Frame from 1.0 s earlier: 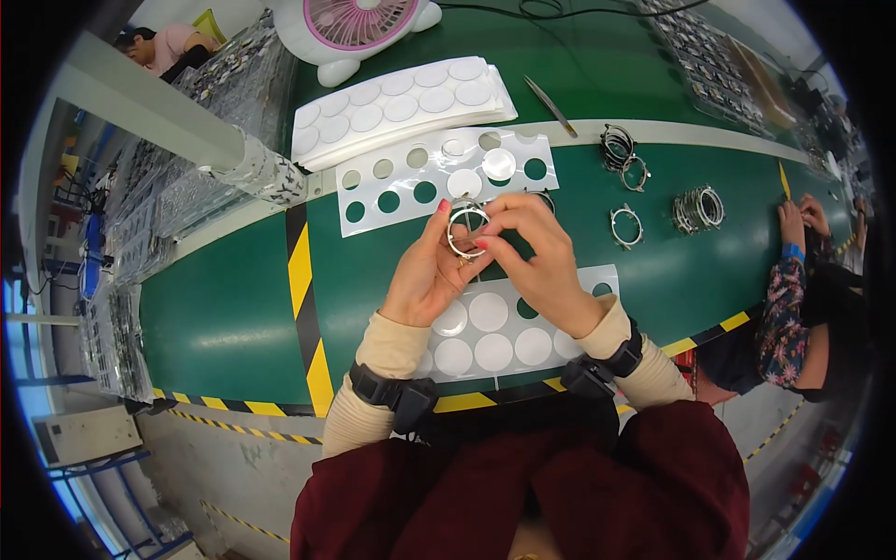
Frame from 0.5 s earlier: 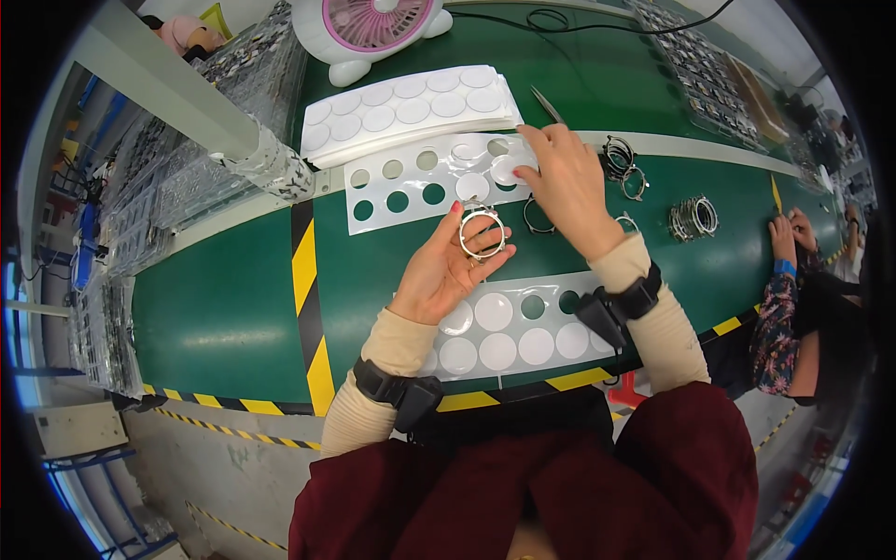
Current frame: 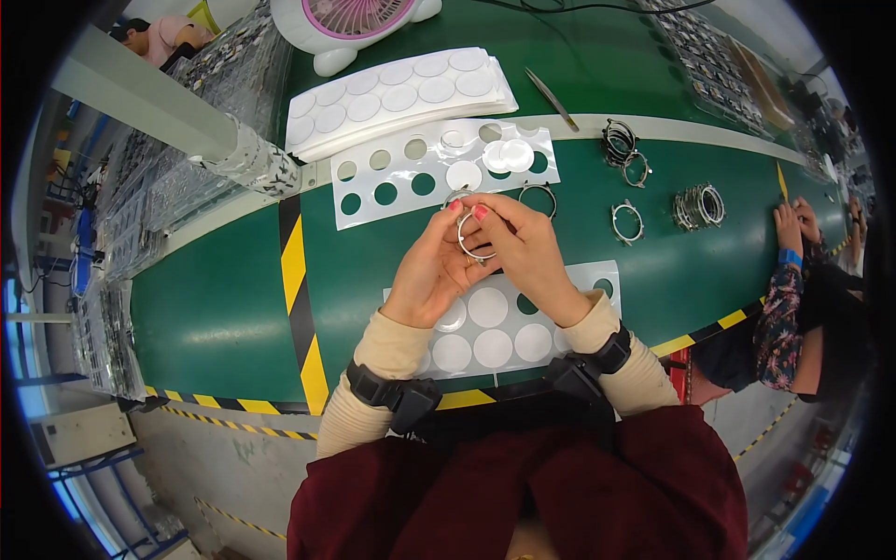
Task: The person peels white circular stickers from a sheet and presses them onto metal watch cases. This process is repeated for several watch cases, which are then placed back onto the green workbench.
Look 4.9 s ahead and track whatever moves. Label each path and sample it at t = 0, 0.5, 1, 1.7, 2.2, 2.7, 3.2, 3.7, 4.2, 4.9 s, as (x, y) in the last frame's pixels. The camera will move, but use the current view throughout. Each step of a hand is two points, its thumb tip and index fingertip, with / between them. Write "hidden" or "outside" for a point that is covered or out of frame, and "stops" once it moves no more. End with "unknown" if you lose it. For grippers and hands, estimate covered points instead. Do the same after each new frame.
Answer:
silver watch case: (477, 235) (555, 219) (630, 223) stops
dark metal watch case: (536, 202) (536, 202) (536, 202) (536, 202) (536, 202) (501, 212) (471, 230) (491, 213) (476, 224) (495, 232)
white round sticker: (487, 307) (487, 307) (487, 307) (496, 318) (513, 359) (543, 261) (525, 181) (537, 186) (527, 192) (500, 223)
sheet of round stickers: (508, 322) (508, 322) (508, 322) (517, 337) (547, 350) (532, 314) stops
left hand: (452, 203)/(482, 206) (461, 206)/(511, 218) (459, 317)/(445, 306) (471, 336)/(458, 312) (519, 249)/(526, 239) (497, 205)/(498, 207) (457, 209)/(486, 205) (450, 197)/(501, 193) (428, 191)/(499, 201) (461, 198)/(495, 202)
right hand: (479, 216)/(464, 205) (546, 236)/(568, 182) (523, 296)/(532, 242) (510, 328)/(476, 305) (532, 359)/(530, 345) (546, 271)/(545, 268) (530, 189)/(522, 192) (539, 192)/(525, 185) (530, 199)/(514, 196) (505, 228)/(507, 219)

